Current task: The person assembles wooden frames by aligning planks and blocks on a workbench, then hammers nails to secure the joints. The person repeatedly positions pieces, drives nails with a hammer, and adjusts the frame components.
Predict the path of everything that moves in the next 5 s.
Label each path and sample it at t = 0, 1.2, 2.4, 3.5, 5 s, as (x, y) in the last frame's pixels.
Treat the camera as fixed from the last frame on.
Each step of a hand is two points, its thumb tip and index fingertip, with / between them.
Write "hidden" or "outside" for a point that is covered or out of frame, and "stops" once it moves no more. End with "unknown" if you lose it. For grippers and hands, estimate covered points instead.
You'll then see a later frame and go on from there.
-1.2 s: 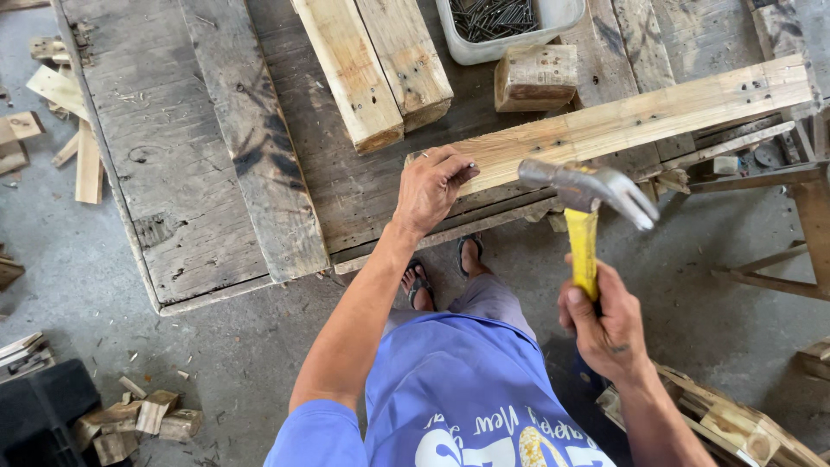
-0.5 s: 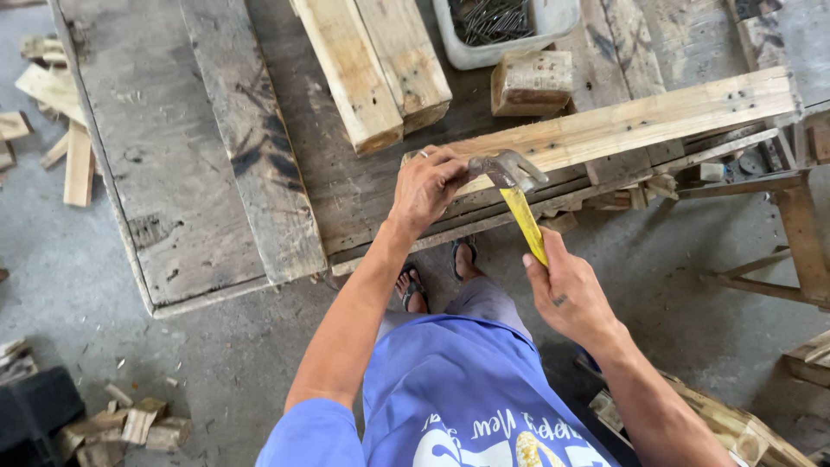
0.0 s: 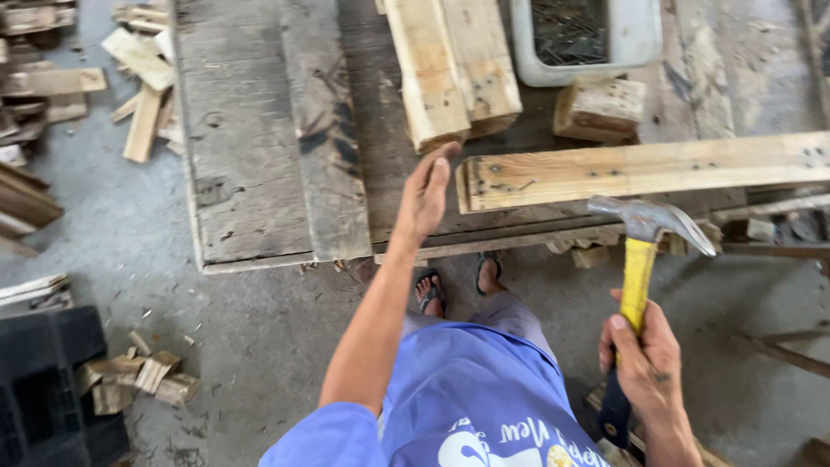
yellow-handled claw hammer: (637, 279) (590, 242) outside outside (802, 309)
long pale nailed plank assembly: (648, 169) (665, 167) (654, 155) (654, 148) (651, 142)
left hand: (451, 161)/(458, 143) (486, 160)/(483, 163) (485, 149)/(481, 134) (476, 148)/(470, 129) (477, 143)/(473, 121)
right hand: (615, 318)/(614, 294) (597, 282)/(603, 260) (804, 329)/(787, 308) outside outside/(790, 313)

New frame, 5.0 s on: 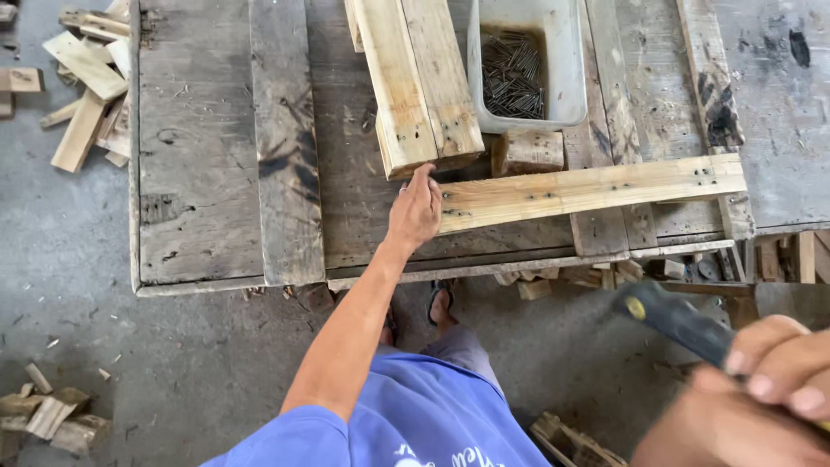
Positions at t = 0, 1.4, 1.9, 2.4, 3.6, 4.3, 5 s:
yellow-handled claw hammer: (700, 335) (508, 267) (628, 319) (703, 325) (763, 296) (722, 172) (752, 290)
long pale nailed plank assembly: (584, 189) (589, 194) (588, 192) (536, 239) (572, 255) (543, 253) (602, 249)
left hand: (436, 180)/(433, 160) (442, 178)/(437, 160) (477, 241)/(475, 174) (411, 285)/(427, 222) (458, 300)/(467, 235) (434, 299)/(430, 235) (467, 263)/(456, 214)
right hand: (734, 358)/(692, 338) (509, 291)/(506, 308) (620, 340)/(595, 347) (691, 336)/(665, 341) (733, 305)/(739, 298) (748, 202)/(736, 196) (741, 315)/(760, 304)

